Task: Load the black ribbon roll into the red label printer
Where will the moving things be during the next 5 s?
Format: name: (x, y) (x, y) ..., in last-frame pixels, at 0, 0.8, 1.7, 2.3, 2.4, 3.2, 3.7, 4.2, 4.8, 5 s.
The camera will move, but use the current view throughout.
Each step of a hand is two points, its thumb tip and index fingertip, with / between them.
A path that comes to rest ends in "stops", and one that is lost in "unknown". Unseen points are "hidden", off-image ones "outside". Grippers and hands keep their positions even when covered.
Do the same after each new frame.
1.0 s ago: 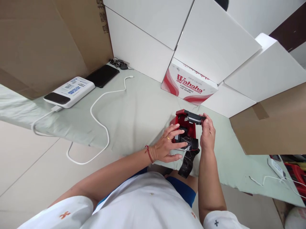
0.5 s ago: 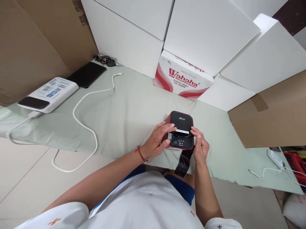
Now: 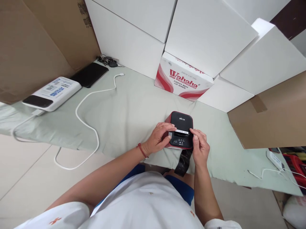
black ribbon roll: hidden hidden (177, 136) (201, 152) (208, 154) (190, 165) stops
black ribbon roll: (184, 162) (184, 162) (184, 162) (184, 162) (184, 162) (185, 160) (203, 153) (181, 131) stops
left hand: (169, 136)/(176, 129) (172, 134)/(167, 113) (169, 135)/(170, 118) (169, 134)/(170, 118) (169, 134)/(170, 118) (169, 134)/(170, 119) (169, 134)/(171, 119) (169, 134)/(171, 119) (170, 134)/(170, 118) (169, 134)/(168, 115)
right hand: (194, 137)/(189, 131) (182, 149)/(176, 145) (179, 130)/(176, 125) (212, 146)/(210, 138) (216, 150)/(213, 144) (192, 143)/(188, 140) (204, 154)/(198, 147) (181, 127)/(176, 120) (201, 114)/(202, 109) (203, 120)/(198, 114)

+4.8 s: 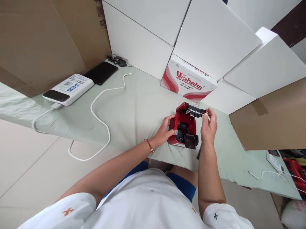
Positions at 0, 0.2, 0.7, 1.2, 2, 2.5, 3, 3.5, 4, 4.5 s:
black ribbon roll: (199, 155) (199, 155) (199, 155) (199, 155) (199, 155) (199, 155) (199, 155) (209, 150) (207, 140) (184, 132)
black ribbon roll: (184, 129) (184, 129) hidden hidden (186, 130) (188, 122) (190, 156) (190, 159) stops
left hand: (175, 132)/(175, 117) (175, 132)/(174, 114) (173, 126)/(181, 128) (177, 131)/(180, 122) (176, 132)/(177, 116) stops
right hand: (206, 114)/(206, 109) (208, 119)/(203, 114) (199, 134)/(193, 131) (197, 142)/(190, 137) (187, 127)/(183, 122) (190, 127)/(189, 123) (198, 142)/(198, 139) (206, 144)/(205, 139) (197, 135)/(193, 127) (183, 125)/(179, 118)

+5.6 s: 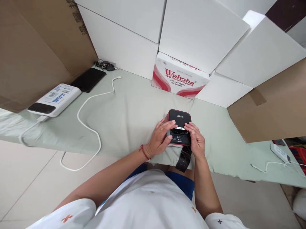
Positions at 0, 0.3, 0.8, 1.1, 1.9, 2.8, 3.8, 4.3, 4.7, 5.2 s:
black ribbon roll: hidden hidden hidden hidden hidden (178, 129) (202, 147) (184, 152) stops
black ribbon roll: (184, 158) (184, 158) (184, 158) (184, 158) (184, 158) (184, 158) (184, 158) (195, 156) (178, 125) (177, 137)
left hand: (171, 138)/(177, 124) (172, 133)/(176, 125) (173, 122)/(172, 110) (171, 131)/(174, 111) (174, 135)/(173, 107) (171, 132)/(169, 107) (172, 129)/(172, 107) stops
right hand: (192, 132)/(183, 128) (191, 132)/(183, 128) (191, 132)/(183, 128) (192, 133)/(184, 129) (183, 151)/(178, 143) (186, 125)/(182, 126) (205, 143)/(205, 143) (195, 158)/(189, 153) (182, 125)/(177, 121) (187, 116)/(183, 114)

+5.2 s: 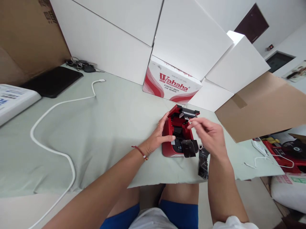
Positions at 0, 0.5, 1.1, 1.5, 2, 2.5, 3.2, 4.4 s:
black ribbon roll: (203, 160) (203, 160) (203, 160) (203, 160) (203, 160) (204, 162) (204, 163) (181, 130)
black ribbon roll: (179, 134) (179, 134) (179, 134) (179, 134) (179, 134) (177, 131) (192, 169) (192, 169)
left hand: (174, 137)/(169, 112) (172, 132)/(174, 115) (177, 139)/(179, 136) (176, 140)/(168, 113) (174, 140)/(169, 113) (174, 140)/(171, 116) (174, 140)/(171, 113) (183, 156)/(189, 146)
right hand: (192, 121)/(187, 119) (204, 132)/(193, 130) (199, 140)/(189, 137) (195, 159)/(185, 153) (201, 139)/(191, 143) (178, 133)/(175, 129) (198, 147)/(194, 143) (179, 130)/(173, 123)

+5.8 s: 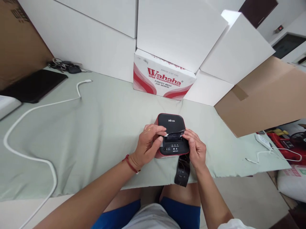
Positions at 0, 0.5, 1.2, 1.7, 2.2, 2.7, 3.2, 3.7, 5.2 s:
red label printer: (172, 134) (169, 135) (170, 128) (171, 130) (172, 130) (173, 130) (171, 129) (171, 129) (172, 134)
black ribbon roll: hidden (174, 148) (171, 136) (184, 130) (199, 152) (200, 159) stops
black ribbon roll: (183, 170) (183, 170) (183, 170) (183, 170) (183, 170) (198, 170) (173, 131) (168, 133) hidden
left hand: (161, 137)/(166, 132) (163, 140)/(156, 111) (162, 140)/(158, 112) (162, 139)/(160, 112) (161, 139)/(162, 113) (162, 139)/(164, 114) (162, 139)/(163, 113) (162, 139)/(161, 111) (164, 139)/(169, 130)
right hand: (190, 138)/(181, 136) (192, 158)/(182, 145) (177, 128)/(173, 128) (185, 134)/(182, 127) (195, 144)/(192, 140) (197, 169)/(187, 163) (173, 129)/(165, 124) (176, 159)/(167, 150) (178, 166)/(171, 156)

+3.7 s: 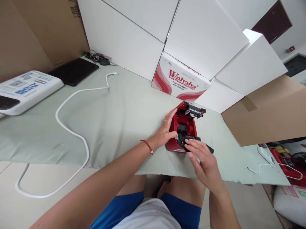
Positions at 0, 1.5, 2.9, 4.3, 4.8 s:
black ribbon roll: (182, 130) hidden (223, 140) (228, 147) (244, 157)
left hand: (176, 134)/(178, 109) (179, 134)/(184, 127) (177, 133)/(177, 112) unknown
right hand: (190, 153)/(183, 144) (189, 160)/(185, 149) (224, 135)/(219, 135) (226, 153)/(217, 144) (239, 150)/(215, 146)

